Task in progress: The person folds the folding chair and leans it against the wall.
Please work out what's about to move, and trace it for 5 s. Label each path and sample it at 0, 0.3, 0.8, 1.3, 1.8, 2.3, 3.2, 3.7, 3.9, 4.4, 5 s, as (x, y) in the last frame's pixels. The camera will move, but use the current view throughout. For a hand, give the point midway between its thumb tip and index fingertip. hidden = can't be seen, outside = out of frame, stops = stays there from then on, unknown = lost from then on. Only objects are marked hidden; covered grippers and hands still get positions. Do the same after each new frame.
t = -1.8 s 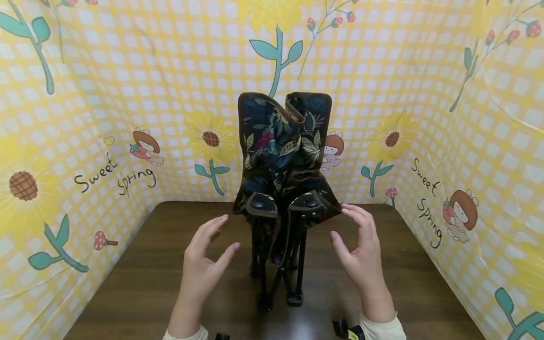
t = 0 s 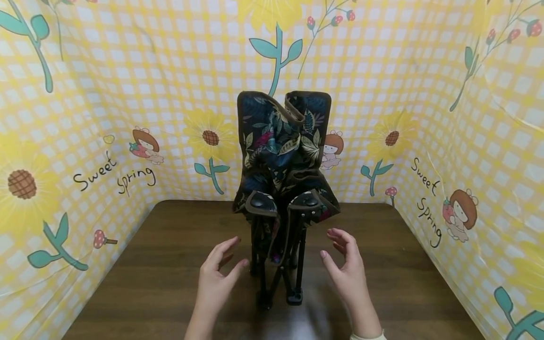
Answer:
left hand: (235, 248) (237, 249) (241, 255) (246, 260) (250, 265) stops
right hand: (317, 239) (314, 242) (307, 248) (305, 251) (302, 254) (296, 256) (292, 265) stops

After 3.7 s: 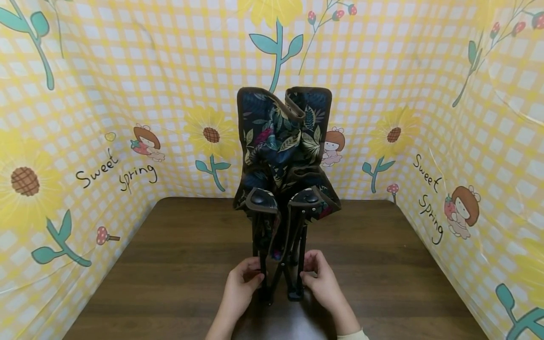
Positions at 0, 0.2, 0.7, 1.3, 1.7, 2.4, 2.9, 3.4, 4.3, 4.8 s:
dark floral folding chair: (283, 183) (283, 183) (282, 182) (282, 181) (281, 180) (282, 178) (282, 177) (282, 176) (281, 172) (281, 170)
left hand: (256, 266) (256, 266) (256, 264) (255, 262) (254, 262) (255, 257) (256, 255) (257, 252) (258, 249) (259, 246)
right hand: (293, 265) (293, 265) (293, 263) (293, 263) (292, 261) (292, 258) (291, 256) (292, 255) (291, 249) (291, 247)

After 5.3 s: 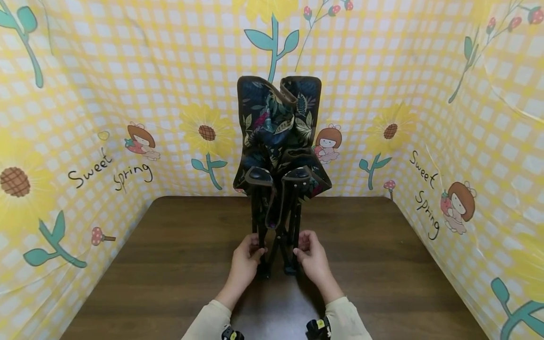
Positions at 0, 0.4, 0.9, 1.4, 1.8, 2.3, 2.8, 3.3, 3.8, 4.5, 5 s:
dark floral folding chair: (277, 165) (277, 164) (277, 163) (277, 161) (277, 161) (278, 160) (276, 158) (277, 156) (276, 155) stops
left hand: (256, 242) (254, 240) (254, 239) (254, 239) (255, 237) (255, 235) (254, 234) (255, 234) (254, 231) stops
right hand: (287, 242) (287, 241) (287, 239) (286, 238) (286, 237) (286, 234) (286, 232) (285, 231) (284, 229) stops

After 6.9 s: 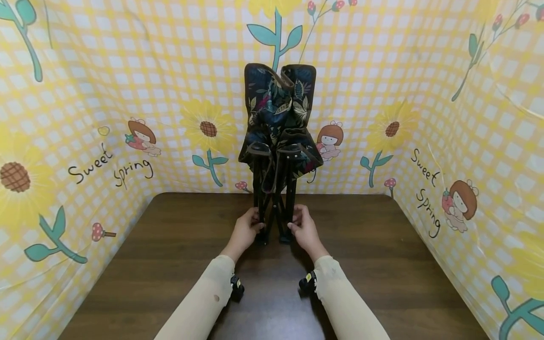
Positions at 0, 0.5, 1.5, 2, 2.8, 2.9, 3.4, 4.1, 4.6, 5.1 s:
left hand: (255, 216) (255, 214) (254, 210) (254, 209) (254, 207) stops

